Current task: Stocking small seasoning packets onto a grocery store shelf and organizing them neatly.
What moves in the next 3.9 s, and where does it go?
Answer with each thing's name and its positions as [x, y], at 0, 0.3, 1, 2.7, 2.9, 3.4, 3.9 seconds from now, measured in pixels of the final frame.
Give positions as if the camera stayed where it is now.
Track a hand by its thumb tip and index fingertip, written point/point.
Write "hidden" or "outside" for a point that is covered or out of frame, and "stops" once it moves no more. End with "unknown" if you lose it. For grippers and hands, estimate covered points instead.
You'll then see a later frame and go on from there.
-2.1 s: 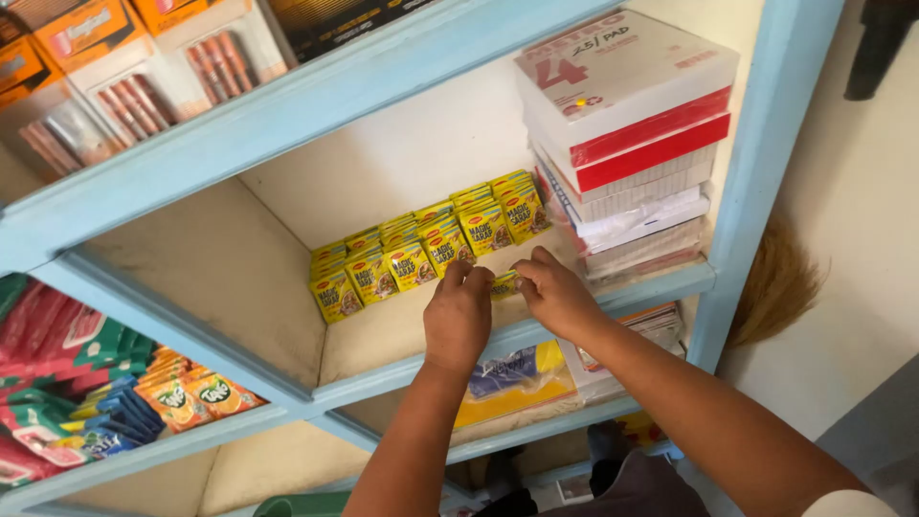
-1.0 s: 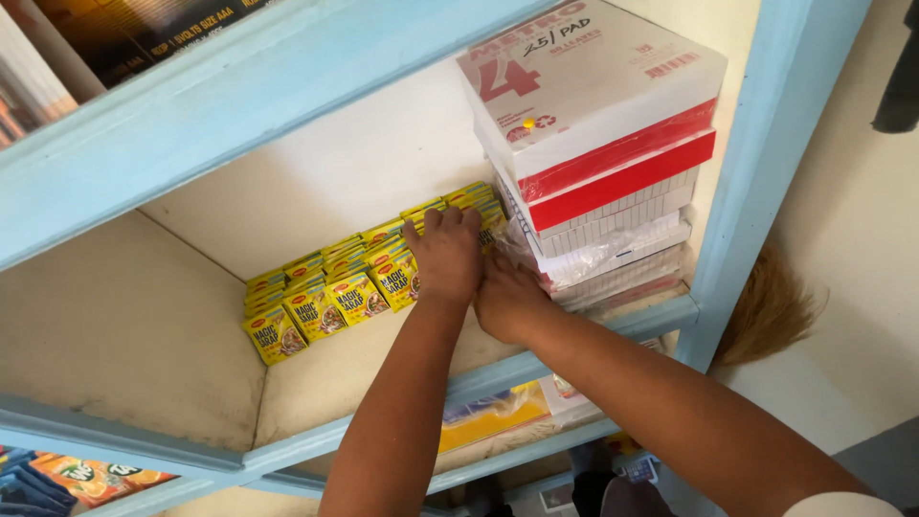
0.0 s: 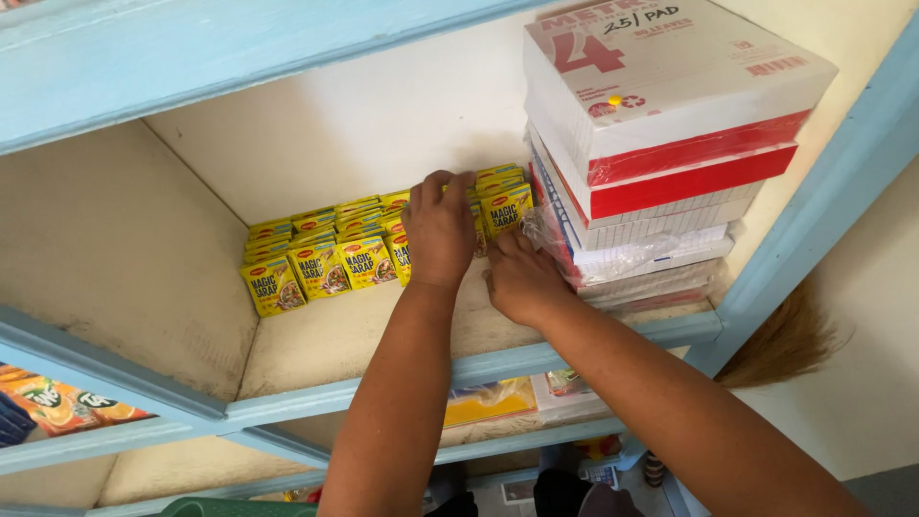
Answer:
yellow Magic Sarap seasoning packet: [475, 227] [474, 223] [448, 200] stops
left hand: [463, 203]/[470, 176] [455, 188]/[461, 169] [432, 273]/[446, 259] outside outside outside outside
right hand: [487, 276]/[492, 251] [486, 283]/[474, 252] [483, 264]/[483, 254] [523, 346]/[518, 342] [508, 388]/[503, 383] outside outside

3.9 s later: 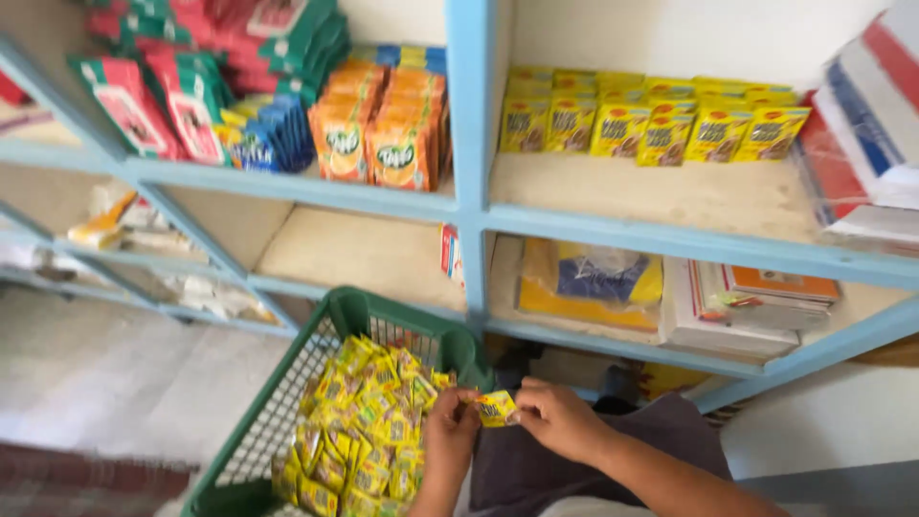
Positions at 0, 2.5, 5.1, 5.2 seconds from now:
yellow Magic Sarap seasoning packet: [497, 409] [554, 110] [566, 87] [566, 87]
right hand: [519, 412]/[527, 411] [543, 143]/[546, 135] [540, 151]/[536, 135] [544, 176]/[541, 168]

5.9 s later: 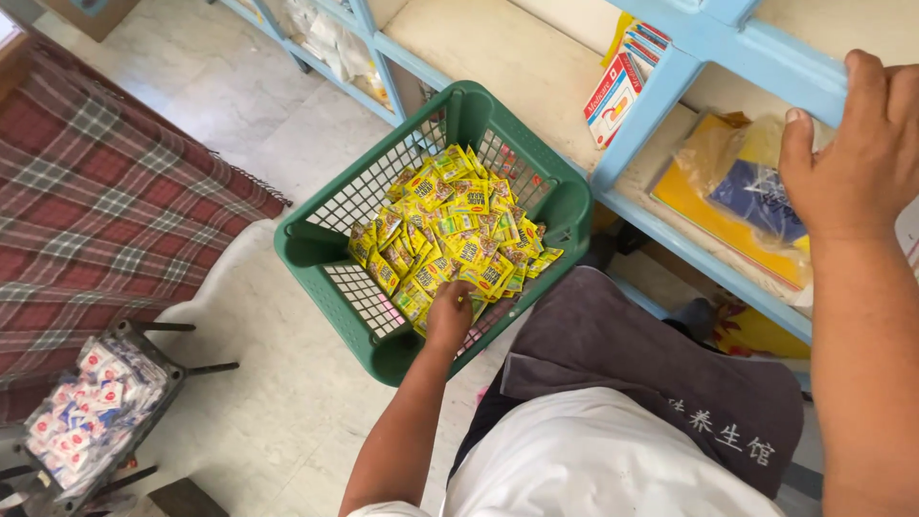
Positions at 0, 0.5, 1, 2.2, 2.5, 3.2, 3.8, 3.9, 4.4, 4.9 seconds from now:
yellow Magic Sarap seasoning packet: hidden hidden hidden [562, 306] [649, 259] outside outside outside outside outside
left hand: [469, 299]/[473, 289] [468, 292]/[468, 268] [476, 294]/[480, 276] [559, 289]/[587, 277] [606, 264]/[620, 247] outside outside outside outside outside
right hand: [821, 147]/[853, 98] [828, 149]/[860, 97] [823, 144]/[850, 97] [583, 298]/[576, 296] [673, 271]/[674, 271] outside outside outside outside outside

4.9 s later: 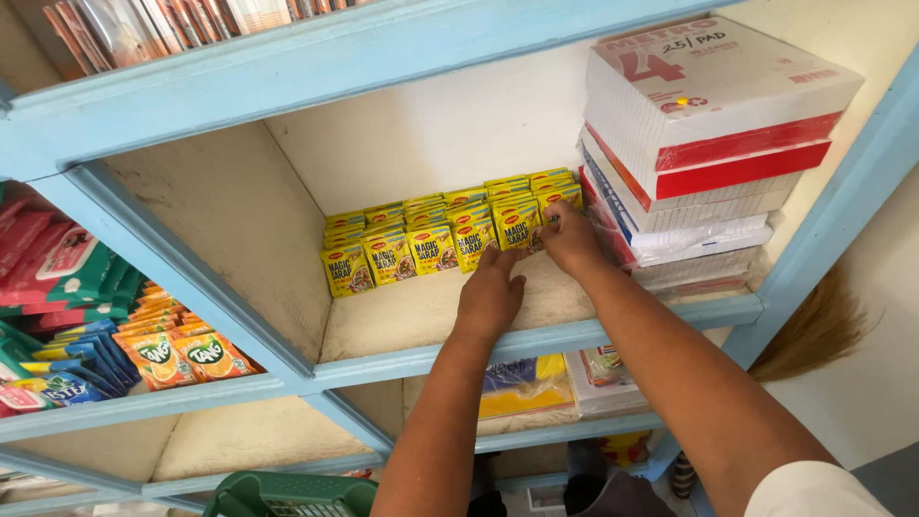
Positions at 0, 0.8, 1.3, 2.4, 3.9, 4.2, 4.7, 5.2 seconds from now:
yellow Magic Sarap seasoning packet: [518, 225] [500, 243] stops
yellow Magic Sarap seasoning packet: hidden hidden hidden outside [484, 376] [518, 305] [536, 268] [549, 241]
left hand: [521, 282]/[523, 252] [409, 485]/[421, 450] outside outside [461, 392]/[462, 388] [499, 313]/[494, 316] [522, 274]/[519, 274] [534, 245]/[530, 240]
right hand: [539, 230]/[546, 216] [543, 265]/[539, 257] [540, 280]/[538, 266] [541, 357]/[532, 361] [533, 383]/[534, 361] [563, 321]/[565, 316] [536, 327]/[530, 320] [538, 330]/[532, 324]

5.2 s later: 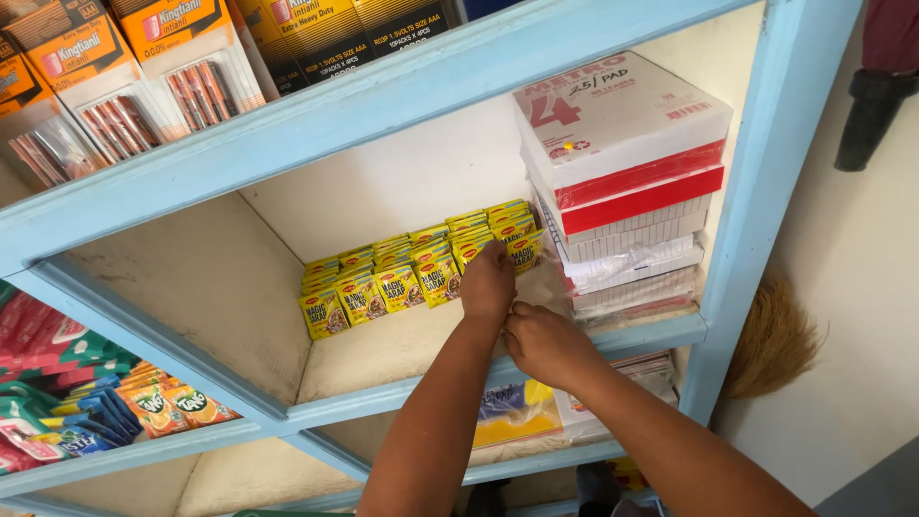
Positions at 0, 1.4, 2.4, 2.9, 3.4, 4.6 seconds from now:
yellow Magic Sarap seasoning packet: [472, 253] [472, 253] [472, 253] [472, 253] [470, 257] [457, 237]
yellow Magic Sarap seasoning packet: [523, 253] [513, 245] [504, 239] [496, 231] stops
left hand: [508, 258]/[505, 253] [493, 256]/[495, 235] [505, 279]/[517, 263] [490, 278]/[496, 272] [484, 279]/[487, 277] [488, 269]/[491, 265]
right hand: [509, 337]/[505, 331] [496, 334]/[497, 333] [495, 336]/[506, 339] [496, 336]/[500, 331] [494, 335]/[502, 332] [494, 322]/[504, 319]

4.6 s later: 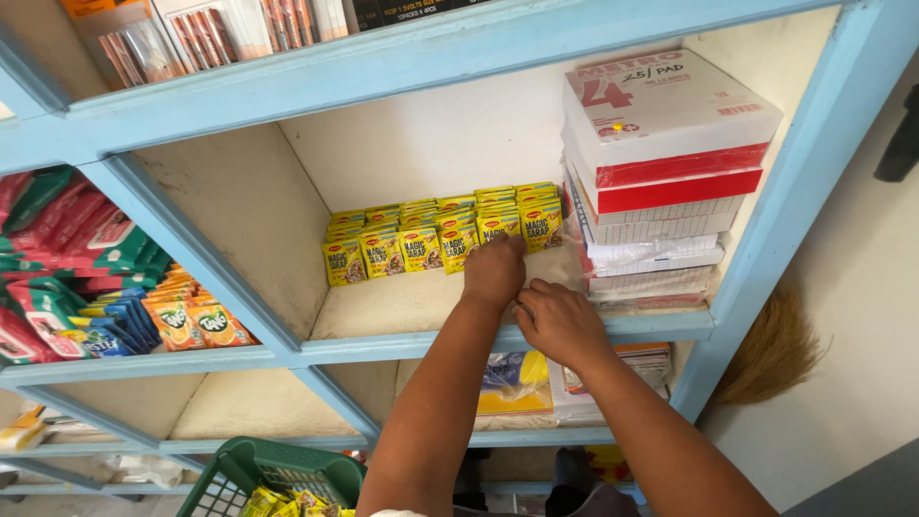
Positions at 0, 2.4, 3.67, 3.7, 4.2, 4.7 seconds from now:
yellow Magic Sarap seasoning packet: hidden hidden [466, 387] [468, 377] [489, 260] [488, 235]
left hand: [514, 260]/[517, 256] outside [448, 398]/[445, 396] [448, 388]/[446, 385] [465, 273]/[463, 267] [456, 266]/[458, 254]

